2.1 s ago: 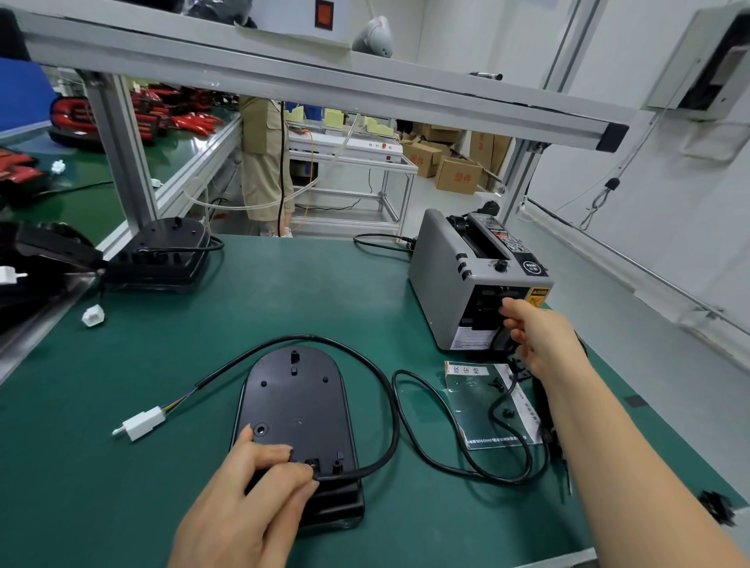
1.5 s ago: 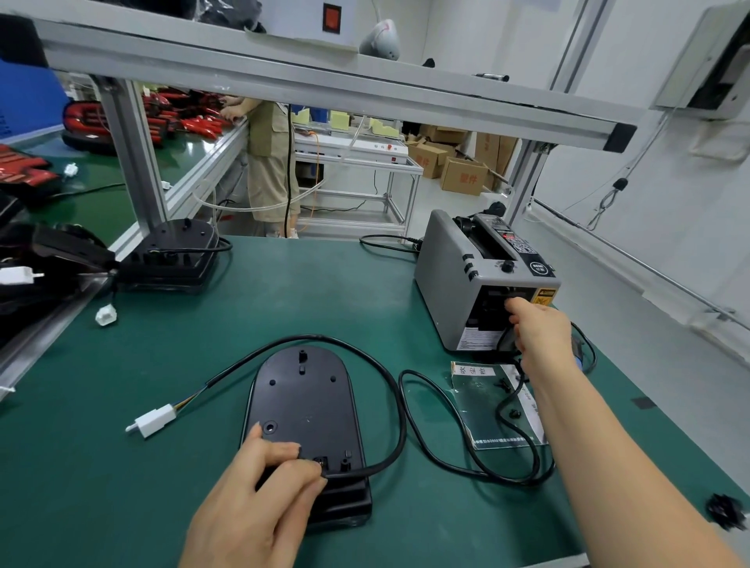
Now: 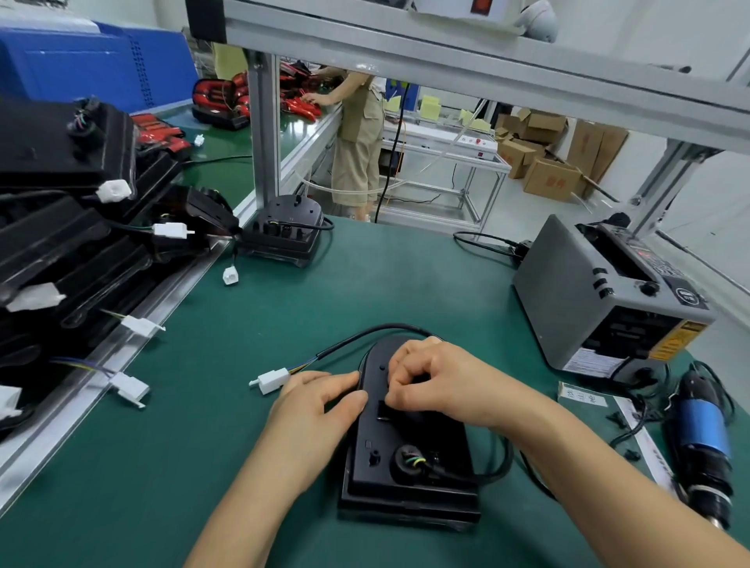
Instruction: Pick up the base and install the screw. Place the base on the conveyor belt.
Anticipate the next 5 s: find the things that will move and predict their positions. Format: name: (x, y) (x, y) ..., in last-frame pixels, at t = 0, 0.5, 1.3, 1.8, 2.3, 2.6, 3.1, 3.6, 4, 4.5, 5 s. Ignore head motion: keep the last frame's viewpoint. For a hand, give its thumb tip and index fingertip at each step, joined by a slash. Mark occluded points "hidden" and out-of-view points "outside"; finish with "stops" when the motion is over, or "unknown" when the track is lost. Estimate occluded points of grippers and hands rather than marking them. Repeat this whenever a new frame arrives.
black plastic base with cable: (410, 430) (410, 430) (410, 430) (410, 430) (410, 430) (410, 430) (410, 430) (413, 434) (446, 376) (412, 358) (393, 360)
left hand: (367, 390)/(376, 375) (364, 393)/(375, 372) (370, 393)/(359, 360) (329, 403)/(375, 362) (300, 473)/(380, 405) (325, 413)/(401, 388) (336, 366)/(317, 370) (375, 401)/(364, 385) (393, 383)/(409, 356) (402, 405)/(386, 365) (381, 393)/(361, 373)
right hand: (384, 402)/(394, 408) (380, 400)/(393, 409) (380, 399)/(391, 409) (437, 389)/(405, 385) (460, 412)/(426, 386) (467, 415)/(434, 392) (492, 434)/(518, 469) (443, 419)/(458, 446) (475, 372)/(470, 364) (450, 321)/(439, 309) (427, 303)/(413, 316)

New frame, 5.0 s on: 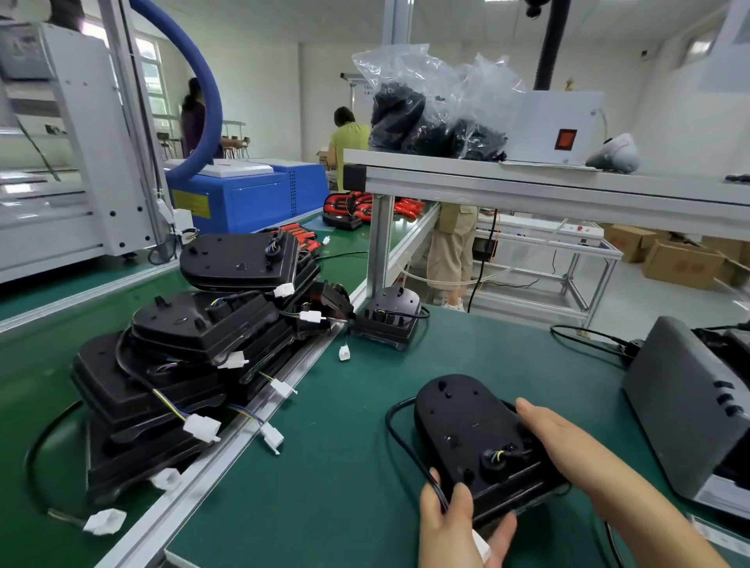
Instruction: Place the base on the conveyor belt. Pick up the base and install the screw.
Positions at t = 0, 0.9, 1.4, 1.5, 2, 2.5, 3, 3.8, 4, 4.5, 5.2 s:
black plastic base with cable: (483, 449) (228, 240) (236, 255) (235, 261) (185, 281) (142, 311) (115, 314) (64, 365) (64, 365) hidden hidden
black plastic base with cable: (390, 316) (390, 316) (390, 316) (390, 316) (390, 316) (390, 316) (390, 316) (390, 316) (390, 316) (399, 310) (469, 334)
left hand: (471, 480)/(453, 457) (224, 264)/(205, 262) (219, 248)/(158, 232) (205, 249)/(169, 229) (160, 287)/(134, 273) (148, 293)/(117, 300) (172, 297)/(123, 291) (168, 297)/(175, 297) (327, 268)/(327, 268) (414, 350)/(392, 300) (515, 343)/(475, 319)
right hand: (517, 397)/(504, 408) (499, 436)/(474, 441) (503, 435)/(475, 449) (503, 436)/(475, 449) (500, 438)/(474, 454) (499, 438)/(475, 453) (498, 439)/(476, 453) (502, 438)/(479, 453) (501, 442)/(481, 453) (519, 449)/(503, 434) (538, 446)/(530, 441)

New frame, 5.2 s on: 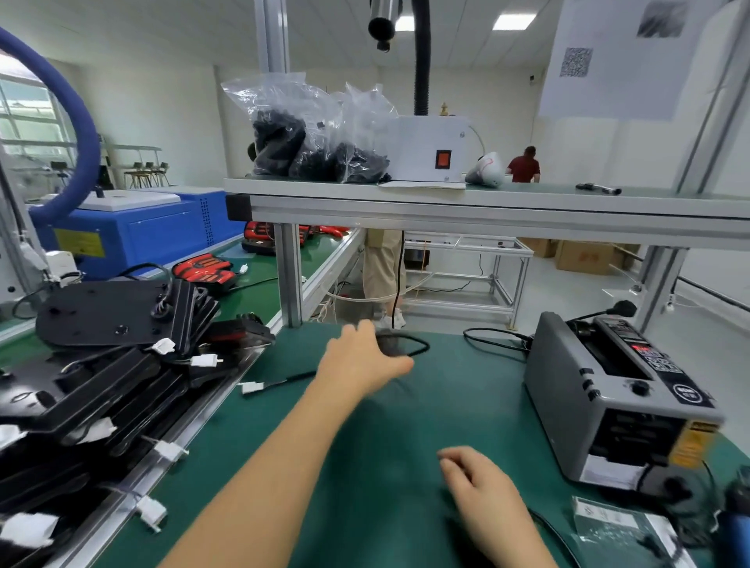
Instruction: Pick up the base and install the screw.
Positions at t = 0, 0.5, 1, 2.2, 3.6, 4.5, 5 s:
black plastic base with cable: (366, 357) (417, 506) (424, 536) stops
small black cable clip: hidden hidden hidden hidden (675, 533) outside (465, 553)
left hand: (409, 360)/(374, 340) outside/(446, 517) outside/(410, 512) outside/(430, 544) outside/(431, 556) outside (460, 534)/(464, 547)
right hand: (438, 461)/(430, 458) (485, 489)/(478, 481) (471, 558)/(468, 529) (724, 538)/(697, 523) (670, 518)/(679, 534) outside outside/(459, 549)

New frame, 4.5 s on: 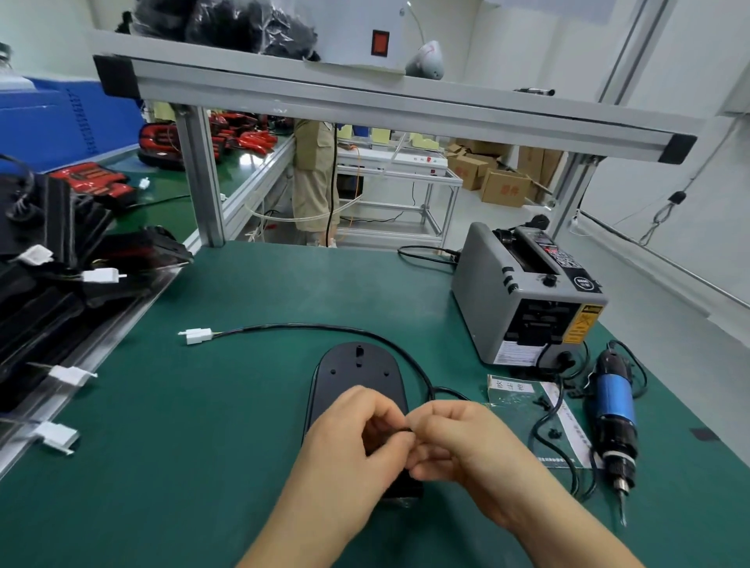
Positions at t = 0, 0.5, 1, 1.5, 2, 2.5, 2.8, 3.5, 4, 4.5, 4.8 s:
small black cable clip: (408, 431) (400, 419) (401, 417) (409, 445) (390, 453) (387, 443) (387, 440) (386, 439) (383, 445) stops
left hand: (409, 435)/(407, 431) (396, 406)/(400, 415) (395, 405)/(402, 419) (380, 448)/(380, 442) (378, 455)/(381, 448) (378, 454)/(379, 449) (378, 455)/(379, 450) (386, 457)/(386, 455) (382, 460)/(377, 456) (376, 458)/(374, 450) (373, 461)/(370, 455)
right hand: (406, 435)/(395, 438) (391, 432)/(395, 417) (405, 413)/(405, 414) (402, 456)/(405, 452) (386, 460)/(402, 474) (376, 454)/(389, 457) (379, 452)/(400, 451) (384, 429)/(384, 446) (381, 434)/(385, 449) (379, 449)/(374, 445) (376, 442)/(373, 438)

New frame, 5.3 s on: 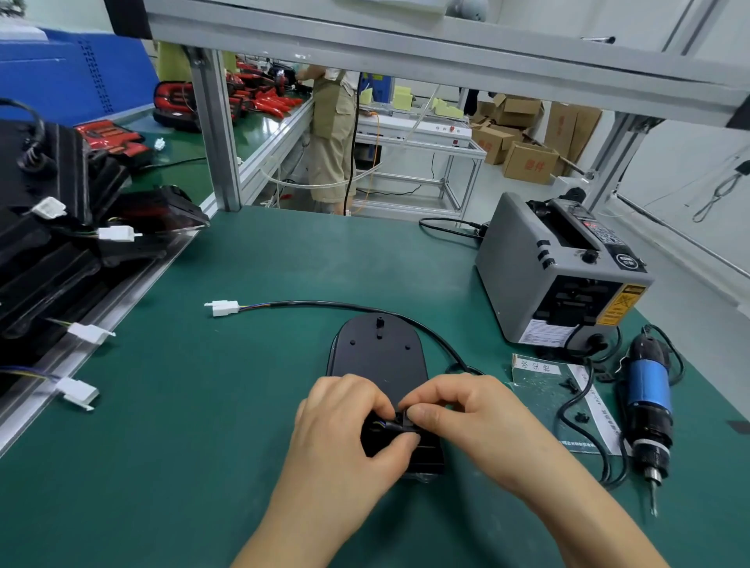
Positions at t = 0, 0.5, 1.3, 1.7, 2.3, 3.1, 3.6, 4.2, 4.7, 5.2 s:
small screw: hidden hidden hidden hidden hidden (436, 399) (410, 410) (403, 411) (402, 414) (395, 417)
left hand: (416, 439)/(392, 427) (402, 426)/(396, 424) (407, 421)/(413, 410) (407, 422)/(413, 413) (406, 423)/(410, 417) (406, 424)/(405, 431) (407, 423)/(406, 429) (397, 421)/(401, 422) (379, 430)/(388, 419) (379, 428)/(385, 418)
right hand: (402, 410)/(398, 416) (398, 404)/(397, 420) (410, 397)/(409, 398) (580, 376)/(568, 372) (575, 365)/(567, 367) (437, 406)/(437, 398) (410, 419)/(408, 412) (399, 415)/(399, 402) (397, 413)/(405, 416) (388, 411)/(399, 407)

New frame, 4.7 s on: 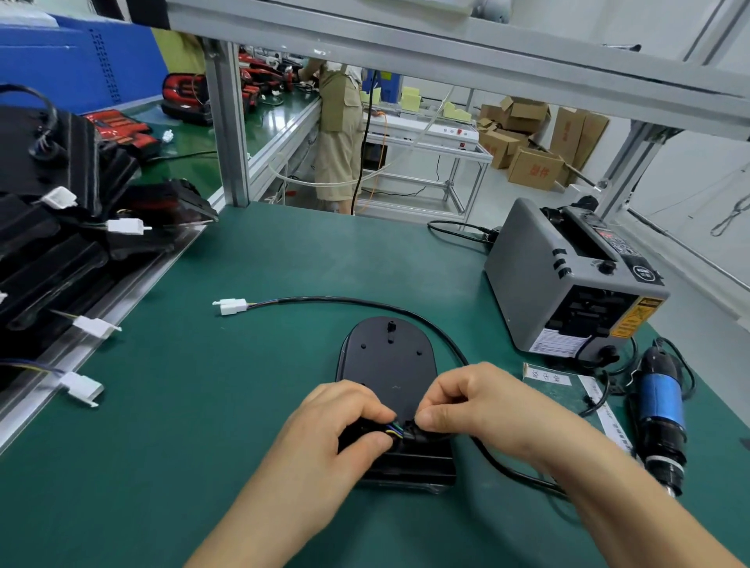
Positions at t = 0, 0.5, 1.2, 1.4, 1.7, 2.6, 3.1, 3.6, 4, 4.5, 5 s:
small screw: (415, 423) (408, 425) (407, 424) (408, 424) (409, 424) (410, 424) (406, 424) (410, 423) (409, 425) (407, 419) (397, 415)
left hand: (393, 439)/(402, 428) (392, 437)/(398, 427) (449, 459)/(409, 427) (432, 446)/(405, 431) (427, 448)/(410, 433) (426, 449)/(406, 429) (426, 448)/(405, 432) (421, 446)/(403, 432) (421, 446)/(408, 435) (395, 443)/(402, 440) (409, 443)/(413, 439)
right hand: (409, 422)/(418, 425) (401, 419)/(412, 415) (400, 422)/(410, 417) (401, 421)/(409, 417) (401, 421)/(408, 417) (406, 422)/(412, 422) (398, 424)/(410, 419) (406, 418)/(427, 416) (395, 425)/(411, 421) (400, 415)/(416, 418) (394, 410)/(407, 419)

